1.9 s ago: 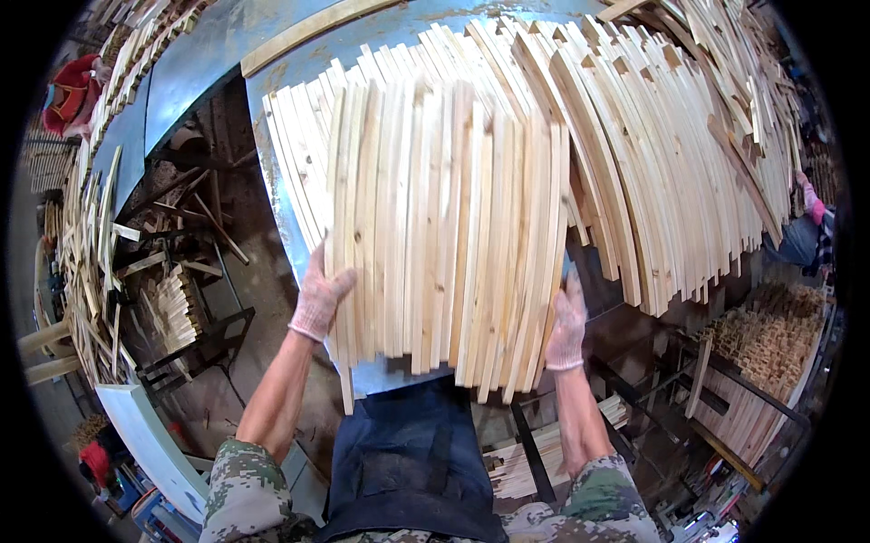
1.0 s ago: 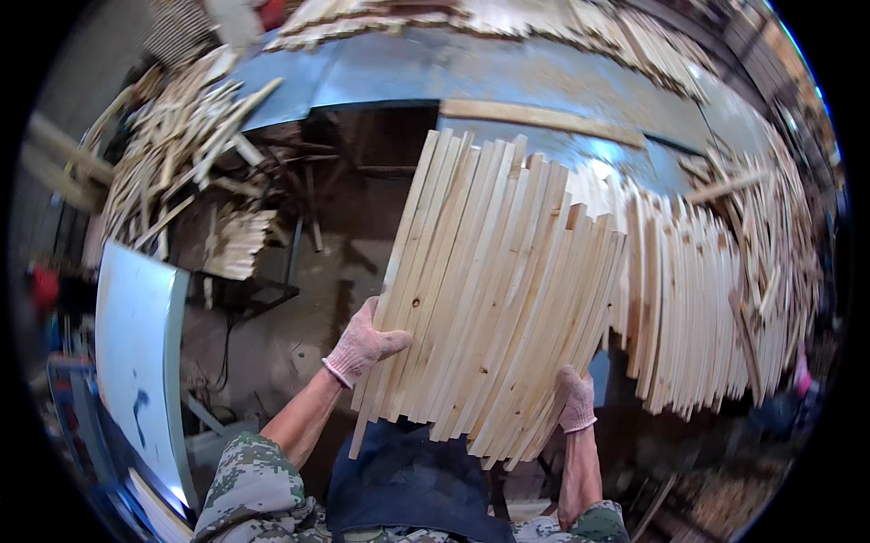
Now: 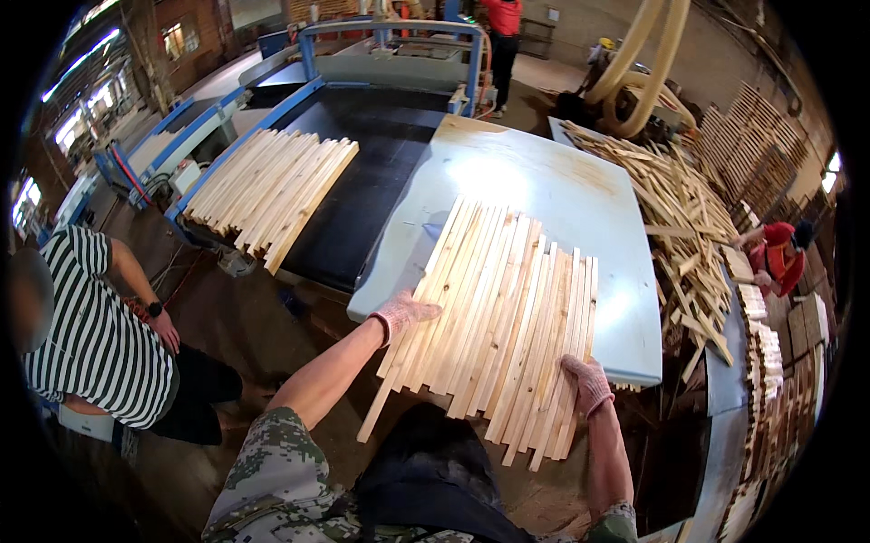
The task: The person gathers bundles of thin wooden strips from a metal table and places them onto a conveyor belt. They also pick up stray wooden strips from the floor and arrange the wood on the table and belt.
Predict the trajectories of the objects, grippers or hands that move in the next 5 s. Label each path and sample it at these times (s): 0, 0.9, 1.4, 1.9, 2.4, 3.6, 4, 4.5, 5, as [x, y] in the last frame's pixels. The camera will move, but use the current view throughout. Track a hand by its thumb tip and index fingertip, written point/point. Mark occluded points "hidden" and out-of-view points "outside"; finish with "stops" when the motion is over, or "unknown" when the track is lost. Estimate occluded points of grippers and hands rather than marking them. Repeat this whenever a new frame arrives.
wide bundle of wooden strips: [496, 323] [382, 227] [366, 207] [382, 112] stops
small bundle of wooden strips: hidden hidden [421, 230] [471, 241] [452, 264] [452, 264] [452, 264] [456, 269] [443, 262]
left hand: [440, 311]/[428, 293] [369, 219]/[350, 203] [408, 233]/[390, 219] [450, 243]/[440, 234] [260, 192]/[242, 187] [228, 188]/[215, 171] [380, 266]/[376, 244] [413, 289]/[409, 267] [415, 278]/[406, 256]
right hand: [569, 357]/[565, 355] [433, 237]/[447, 238] [443, 242]/[473, 241] [502, 267]/[524, 263] [408, 214]/[426, 208] [396, 238]/[417, 221] [429, 253]/[453, 224] [489, 302]/[514, 287] [475, 265]/[493, 263]

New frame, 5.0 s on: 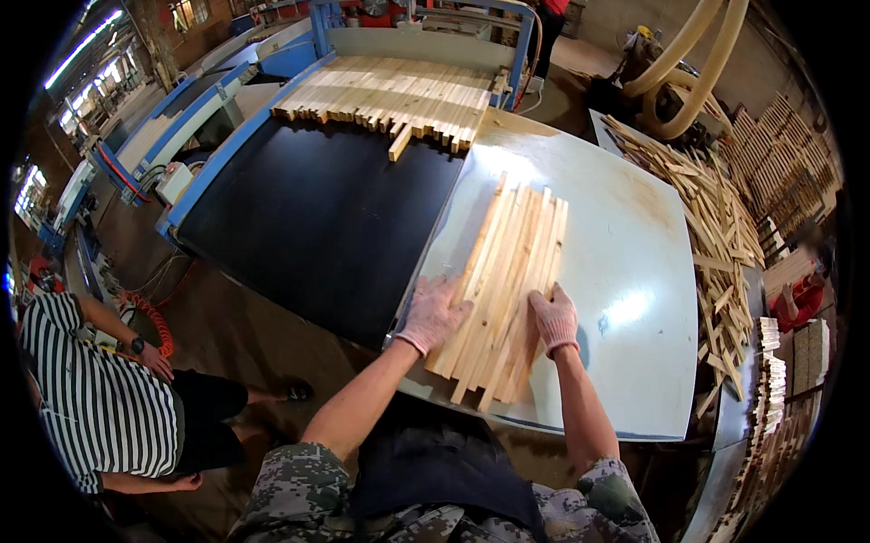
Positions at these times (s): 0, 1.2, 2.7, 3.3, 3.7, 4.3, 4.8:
small bundle of wooden strips: [503, 292] [523, 309] hidden hidden hidden hidden hidden
left hand: [469, 306]/[458, 276] [507, 472]/[523, 464] outside outside/[595, 539] [603, 540]/[595, 533] [609, 542]/[597, 535] outside
right hand: [534, 293]/[548, 288] [500, 517]/[507, 510] outside outside outside outside outside

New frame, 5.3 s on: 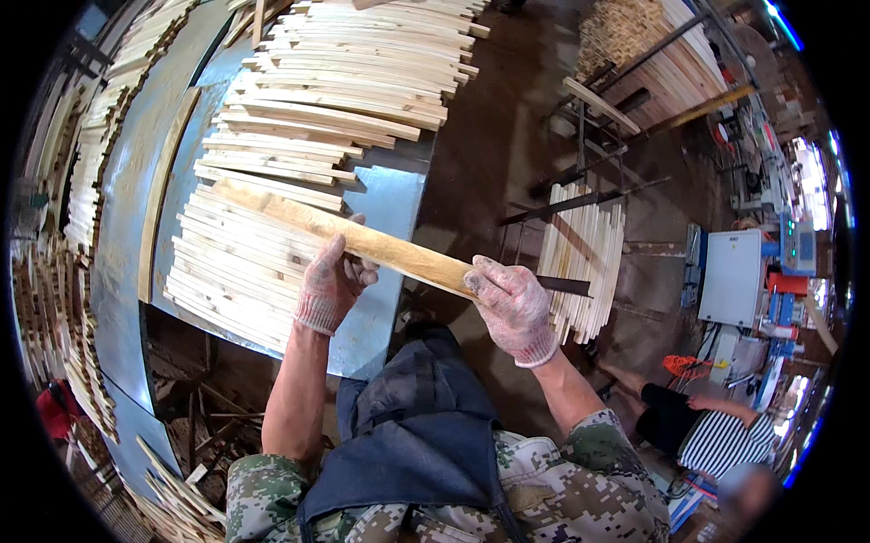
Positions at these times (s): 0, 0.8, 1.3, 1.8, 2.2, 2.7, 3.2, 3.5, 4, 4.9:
single wooden strip: [360, 242] [365, 306] [354, 298] [468, 267] [616, 249] [540, 250] hidden hidden hidden hidden
wide bundle of wooden strips: [247, 265] [247, 265] [247, 265] [247, 265] [247, 265] [247, 265] [247, 265] [247, 265] [250, 262] [268, 288]
left hand: [341, 238]/[360, 225] [382, 312]/[391, 292] [368, 305]/[376, 289] [511, 331]/[507, 312] [544, 293]/[532, 273] [461, 327]/[443, 323] [445, 344]/[431, 341] [351, 357]/[347, 353] [252, 342]/[256, 354] [261, 344]/[260, 341]
right hand: [481, 294]/[468, 271] [506, 366]/[507, 356] [525, 336]/[528, 320] [506, 343]/[528, 312] [580, 296]/[585, 298] [532, 285]/[533, 283] [540, 301]/[541, 300] [513, 313]/[512, 320] [318, 195]/[324, 168] [320, 241]/[343, 235]

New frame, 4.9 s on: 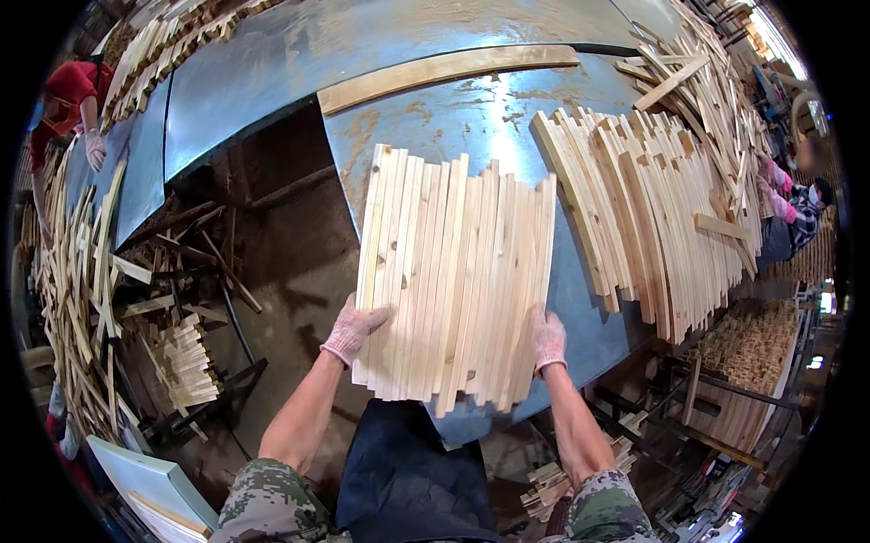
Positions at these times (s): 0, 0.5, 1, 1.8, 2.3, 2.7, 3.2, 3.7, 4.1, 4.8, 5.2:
wide bundle of wooden strips: [455, 278] [456, 311] [380, 359] outside [132, 497] [134, 466] [139, 463] [150, 478] [153, 490] [166, 510] [153, 499]
left hand: [390, 309]/[379, 294] [395, 347]/[392, 331] [356, 440]/[334, 410] outside [182, 536]/[181, 524] [170, 494]/[173, 485] [165, 500]/[193, 504] [174, 516]/[196, 518] [183, 526]/[198, 532] [202, 533]/[200, 540] [178, 512]/[183, 519]
right hand: [535, 304]/[540, 314] [535, 326]/[533, 337] [518, 333]/[500, 329] [168, 467]/[176, 455] [108, 413]/[117, 399] [109, 392]/[120, 385] [117, 402]/[124, 393] [126, 427]/[130, 419] [133, 431]/[135, 421] [128, 443]/[133, 436] [128, 448]/[133, 437]

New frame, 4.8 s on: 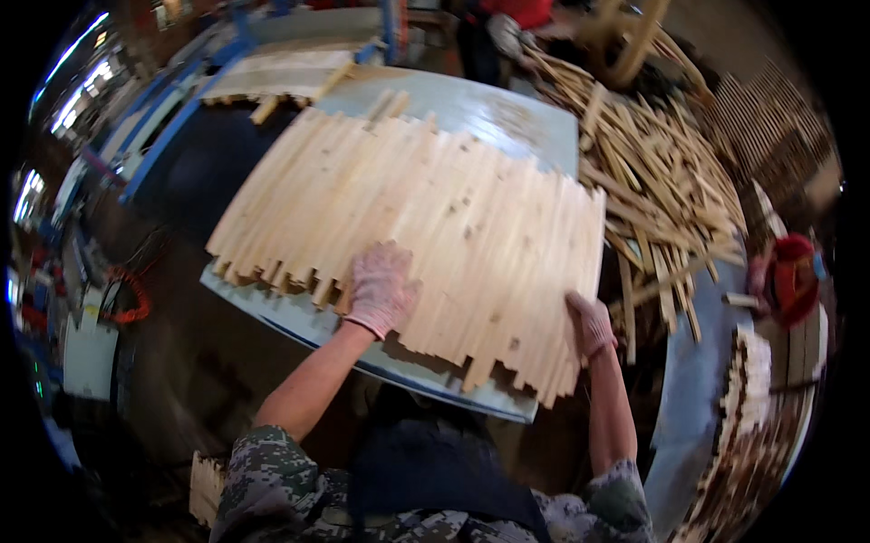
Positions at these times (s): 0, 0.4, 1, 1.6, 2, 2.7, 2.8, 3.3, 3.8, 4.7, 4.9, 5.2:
wide bundle of wooden strips: [483, 265] [513, 271] [514, 275] [357, 196] stops
narrow bundle of wooden strips: hidden hidden [572, 297] [571, 293] [577, 318] [335, 215] [300, 205] [308, 205] stops
left hand: [424, 286]/[412, 254] [476, 311]/[459, 291] [485, 396]/[464, 378] [534, 333]/[499, 308] [547, 359]/[522, 315] [333, 264]/[329, 220] [302, 248]/[305, 212] [292, 219]/[285, 201] [274, 197]/[262, 185] stops
right hand: [572, 295]/[567, 294] [570, 293]/[566, 295] [569, 297]/[566, 296] [586, 299]/[581, 298] [597, 334]/[590, 326] [415, 232]/[427, 225] [383, 216]/[398, 214] [375, 216]/[414, 223] [496, 204]/[526, 213] [523, 210]/[542, 228] [529, 214]/[545, 234] [531, 215]/[542, 236]

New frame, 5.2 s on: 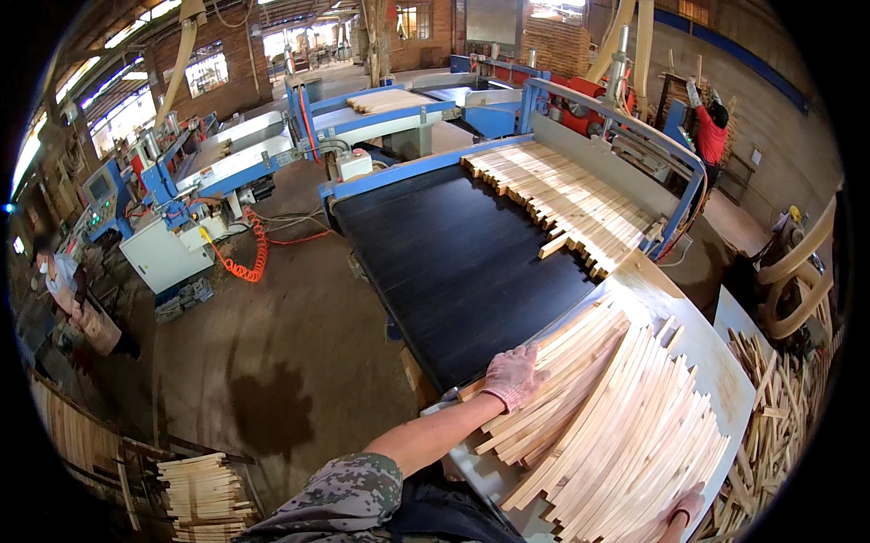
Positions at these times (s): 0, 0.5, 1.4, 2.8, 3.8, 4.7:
small bundle of wooden strips: [546, 375] [546, 373] [548, 378] [544, 373] [555, 378] [497, 317]
wide bundle of wooden strips: [680, 468] [680, 468] [680, 468] [680, 468] hidden [625, 434]
narrow bundle of wooden strips: [614, 432] [614, 432] [614, 432] [614, 432] [614, 432] [552, 366]
left hand: [546, 373]/[531, 343] [545, 373]/[530, 342] [545, 373]/[530, 341] [541, 373]/[529, 341] [550, 375]/[538, 339] [496, 307]/[489, 278]
right hand: [700, 477]/[691, 491] [703, 483]/[690, 496] [702, 485]/[689, 500] [702, 487]/[692, 502] [688, 462]/[681, 476] [669, 474]/[650, 495]

